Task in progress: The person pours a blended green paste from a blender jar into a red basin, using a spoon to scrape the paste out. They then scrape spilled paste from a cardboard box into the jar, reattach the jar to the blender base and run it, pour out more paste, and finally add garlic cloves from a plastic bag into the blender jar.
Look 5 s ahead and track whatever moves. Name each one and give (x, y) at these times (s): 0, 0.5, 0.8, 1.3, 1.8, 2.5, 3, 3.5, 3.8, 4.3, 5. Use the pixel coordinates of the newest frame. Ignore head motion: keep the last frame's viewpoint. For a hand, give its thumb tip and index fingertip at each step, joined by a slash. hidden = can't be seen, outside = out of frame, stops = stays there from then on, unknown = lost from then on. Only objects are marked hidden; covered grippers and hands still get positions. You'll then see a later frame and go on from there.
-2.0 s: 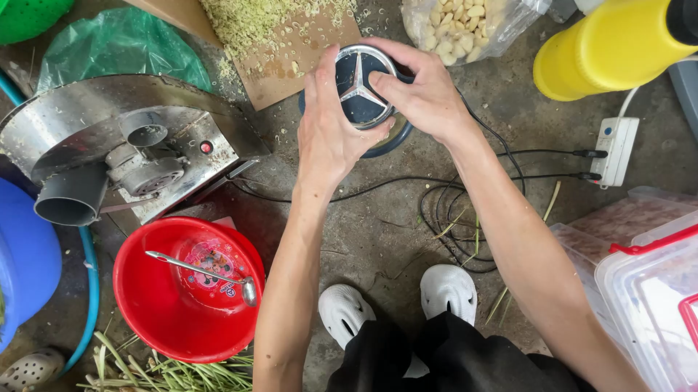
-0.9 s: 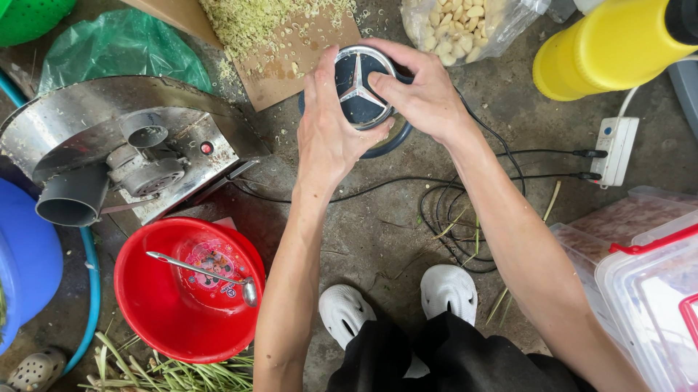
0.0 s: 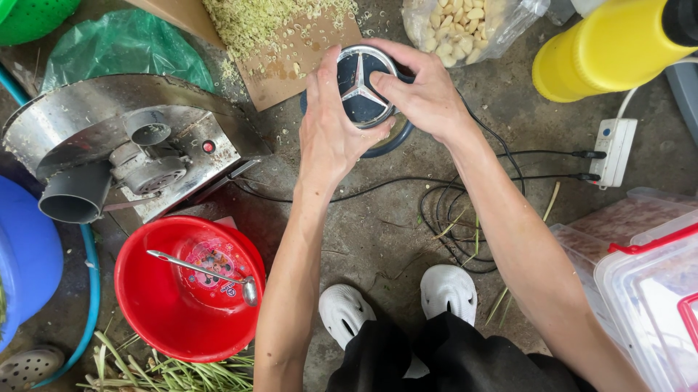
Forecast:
dark blue blender motor unit: (363, 87) (364, 87) (364, 87) (364, 85) (361, 85) (365, 82) (369, 86) (374, 75) (492, 62) (511, 113) (510, 105)
red plastic basin: (189, 289) (189, 289) (189, 289) (189, 289) (189, 289) (189, 289) (186, 288) (261, 242) (262, 234) stops
round blender lid with orange seal: (376, 134) (376, 134) (376, 134) (376, 134) (376, 134) (376, 134) (376, 134) (376, 134) (376, 134) (370, 94) (455, 194)
left hand: (390, 127)/(333, 46) (391, 126)/(334, 45) (390, 126)/(333, 45) (390, 123)/(334, 42) (389, 122)/(331, 42) (388, 121)/(330, 34) (278, 281)/(247, 273) (356, 217)/(314, 202) (302, 119)/(291, 104) (337, 82)/(320, 73) (440, 233)/(454, 226)
right hand: (374, 80)/(362, 45) (376, 80)/(363, 45) (375, 79)/(362, 44) (375, 76)/(364, 42) (373, 76)/(362, 40) (383, 79)/(404, 59) (402, 96)/(420, 92) (417, 93)/(432, 86) (576, 48)/(538, 41) (568, 117)/(534, 132) (560, 104)/(544, 127)

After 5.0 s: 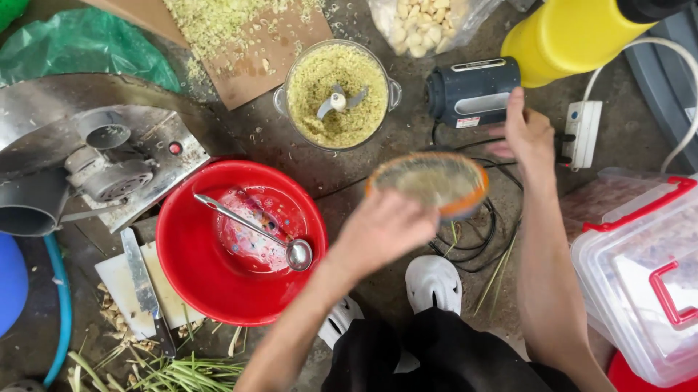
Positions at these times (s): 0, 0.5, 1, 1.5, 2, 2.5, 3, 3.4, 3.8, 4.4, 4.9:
long metal spoon: (256, 229) (256, 229) (256, 229) (256, 229) (256, 229) (256, 229) (256, 229) (256, 229) (256, 229) (256, 229) (271, 243)
round blender lid with orange seal: (428, 185) (435, 201) stops
white blender blade shaft: (338, 101) (338, 101) (345, 103) (330, 96) (241, 250) (241, 262) (325, 257) (463, 198) (428, 185) stops
clear glass blender jar: (337, 96) (337, 96) (340, 97) (331, 97) (329, 99) (311, 116) (326, 106) (293, 133) (234, 176) (183, 295) (189, 263)
left hand: (418, 225)/(431, 217) (379, 184)/(379, 178) (331, 99)/(335, 95) (320, 113)/(314, 100) (218, 272)/(218, 265) (228, 288)/(229, 282) (299, 277)/(294, 266) (437, 211)/(440, 195) (409, 253)/(401, 239) (214, 262)/(188, 248) (259, 262)/(257, 249)
right hand: (519, 88)/(508, 112) (397, 97)/(399, 96) (396, 93)/(391, 101) (398, 85)/(391, 99) (369, 87)/(372, 76) (365, 115)/(367, 61) (384, 80)/(381, 46) (369, 59)/(347, 60) (298, 101)/(278, 85) (243, 225)/(199, 205) (272, 189)/(224, 165)

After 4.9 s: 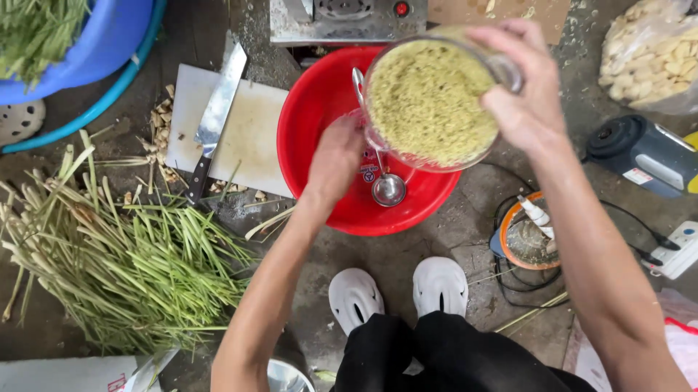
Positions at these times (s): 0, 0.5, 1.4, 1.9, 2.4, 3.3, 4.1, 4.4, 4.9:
long metal spoon: (375, 147) (328, 170) (327, 158) (340, 158) (336, 159) (331, 172) (326, 145) (318, 144) (325, 146)
clear glass blender jar: (434, 102) (409, 114) (349, 136) (350, 125) (354, 121) (362, 106) (350, 118) (348, 122) (339, 108)
left hand: (344, 154)/(351, 141) (294, 198)/(305, 176) (325, 187)/(325, 146) (338, 175)/(346, 138) (338, 183)/(341, 142) (325, 193)/(330, 163) (322, 158)/(332, 116) (316, 171)/(322, 129) (328, 166)/(330, 134)
right hand: (491, 104)/(471, 44) (438, 108)/(418, 57) (355, 154)/(344, 107) (375, 137)/(375, 82) (377, 143)/(382, 89) (377, 134)/(372, 89) (382, 104)/(393, 55) (359, 111)/(349, 70) (370, 134)/(353, 83)

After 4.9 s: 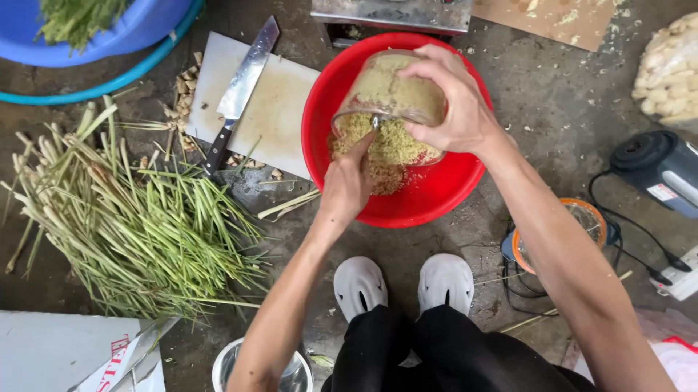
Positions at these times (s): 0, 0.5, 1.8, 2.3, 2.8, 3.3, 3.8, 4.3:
long metal spoon: (366, 139) (393, 140) (364, 133) (411, 135) (403, 145) (358, 112) (403, 142) (384, 129)
clear glass blender jar: (392, 103) (406, 90) (407, 105) (403, 100) (412, 102) (406, 104) (406, 101) (406, 96)
left hand: (365, 160)/(372, 129) (379, 173)/(394, 131) (366, 145)/(367, 106) (410, 157)/(409, 115) (393, 164)/(405, 105) (369, 167)/(364, 105) (389, 160)/(419, 114) (381, 168)/(377, 116)
right hand: (417, 133)/(410, 80) (429, 118)/(444, 63) (456, 105)/(478, 60) (463, 110)/(465, 50) (484, 90)/(469, 58) (477, 101)/(460, 47) (461, 113)/(445, 58) (435, 126)/(436, 65)

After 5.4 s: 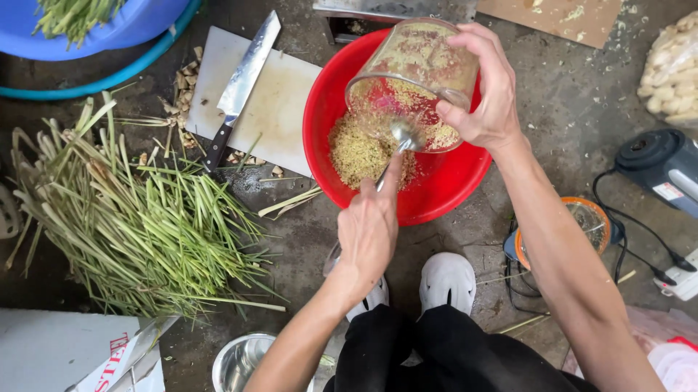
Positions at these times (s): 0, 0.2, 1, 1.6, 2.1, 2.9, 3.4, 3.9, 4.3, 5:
long metal spoon: (382, 177) (415, 170) (382, 150) (377, 136) (367, 132) (411, 115) (382, 148) (338, 187) (366, 115) (374, 143)
clear glass blender jar: (414, 85) (415, 87) (411, 99) (419, 96) (421, 81) (428, 100) (424, 106) (412, 105) (419, 128) (405, 114)
left hand: (376, 198)/(388, 149) (401, 195)/(422, 145) (387, 157)/(405, 114) (367, 143)/(385, 99) (365, 178)/(378, 129) (412, 139)/(426, 103) (372, 163)/(399, 117) (340, 201)/(357, 151) (383, 118)/(422, 104) (352, 173)/(374, 125)
right hand: (438, 108)/(456, 47) (456, 107)/(465, 38) (433, 123)/(442, 60) (429, 113)/(423, 61) (441, 103)/(449, 55) (490, 105)/(491, 49) (487, 112)/(485, 61) (444, 106)/(455, 57) (450, 73)/(435, 69) (426, 118)/(421, 71)

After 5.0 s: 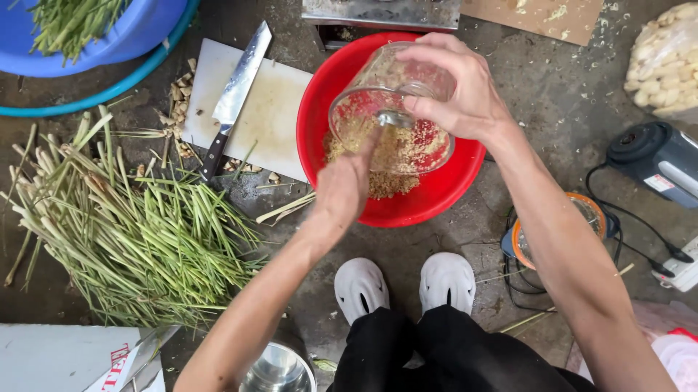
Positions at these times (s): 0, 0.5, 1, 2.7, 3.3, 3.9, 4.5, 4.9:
long metal spoon: (374, 136) (353, 175) (329, 172) (253, 163) (253, 163) (253, 163) hidden hidden
clear glass blender jar: (395, 107) (413, 88) (455, 73) (535, 60) (554, 58) (572, 49) stops
left hand: (346, 169)/(366, 119) (346, 194)/(366, 148) (325, 209)/(340, 165) unknown
right hand: (414, 110)/(406, 62) (436, 91)/(445, 44) (499, 74)/(512, 27) (631, 90)/(611, 84) (606, 75)/(606, 55) outside outside outside

